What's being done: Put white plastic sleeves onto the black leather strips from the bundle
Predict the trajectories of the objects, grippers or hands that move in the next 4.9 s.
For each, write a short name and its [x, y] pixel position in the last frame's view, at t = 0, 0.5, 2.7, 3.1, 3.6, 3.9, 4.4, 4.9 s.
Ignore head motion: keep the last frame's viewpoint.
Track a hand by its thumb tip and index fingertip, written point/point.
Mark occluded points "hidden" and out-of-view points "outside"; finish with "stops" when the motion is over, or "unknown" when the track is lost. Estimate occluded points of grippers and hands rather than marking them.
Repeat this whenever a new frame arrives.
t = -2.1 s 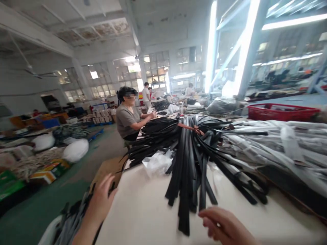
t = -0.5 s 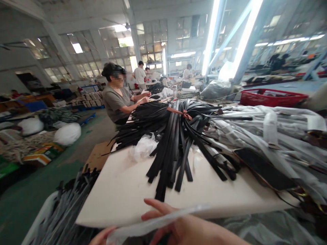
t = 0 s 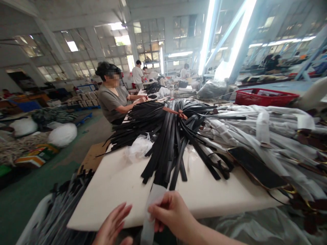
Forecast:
translucent white plastic sleeve: [151, 212] hidden hidden outside outside outside outside outside
black leather strip: hidden [156, 186] [151, 197] [147, 207] [150, 205] [157, 204] [185, 187] [154, 218]
right hand: [146, 208]/[151, 222] [157, 175]/[165, 187] [143, 193]/[138, 202] [137, 207]/[137, 220] [139, 222]/[141, 236] [145, 209]/[145, 210] [148, 209]/[146, 207] [150, 207]/[148, 207]

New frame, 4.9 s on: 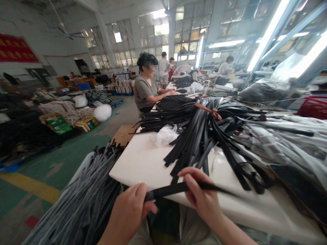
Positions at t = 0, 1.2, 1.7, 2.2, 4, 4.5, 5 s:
translucent white plastic sleeve: [149, 196] [136, 197] hidden hidden hidden hidden hidden
black leather strip: [179, 188] [151, 182] hidden hidden hidden hidden hidden
left hand: [158, 201]/[148, 198] [138, 200]/[131, 180] unknown
right hand: [178, 177]/[174, 178] [141, 181]/[137, 187] [139, 178]/[139, 175] [185, 172]/[184, 169] [163, 150]/[164, 135] [156, 160]/[159, 144] [137, 213]/[139, 210]

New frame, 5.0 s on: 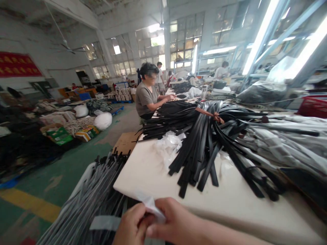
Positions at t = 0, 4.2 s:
translucent white plastic sleeve: [148, 204] [174, 189]
left hand: [150, 218]/[155, 219] [179, 189]/[171, 185]
right hand: [147, 231]/[149, 227] [212, 180]/[209, 180]

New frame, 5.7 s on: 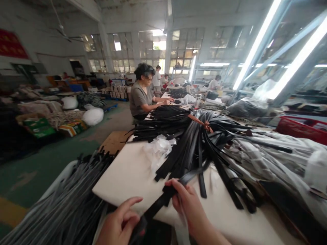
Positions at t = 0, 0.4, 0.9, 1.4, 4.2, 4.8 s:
translucent white plastic sleeve: [138, 231] [134, 232] [148, 217] [168, 199] hidden hidden
black leather strip: [169, 193] [162, 192] [178, 176] [188, 177] hidden hidden
translucent white plastic sleeve: [181, 228] [175, 227] [176, 223] hidden [177, 194] [172, 196]
left hand: [141, 211]/[143, 201] [140, 205]/[141, 191] [151, 198]/[151, 184] [170, 185]/[169, 176] [147, 198]/[140, 179] unknown
right hand: [171, 179]/[163, 188] [165, 179]/[158, 186] [170, 177]/[165, 184] [182, 178]/[175, 191] [186, 187]/[182, 171] unknown

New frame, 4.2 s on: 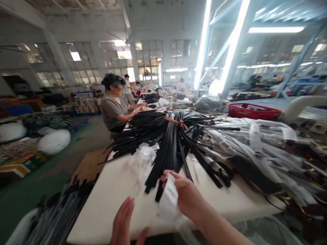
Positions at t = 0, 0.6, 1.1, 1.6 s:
translucent white plastic sleeve: [169, 201] [165, 205] [161, 208] outside
black leather strip: hidden [185, 170] [184, 169] [197, 203]

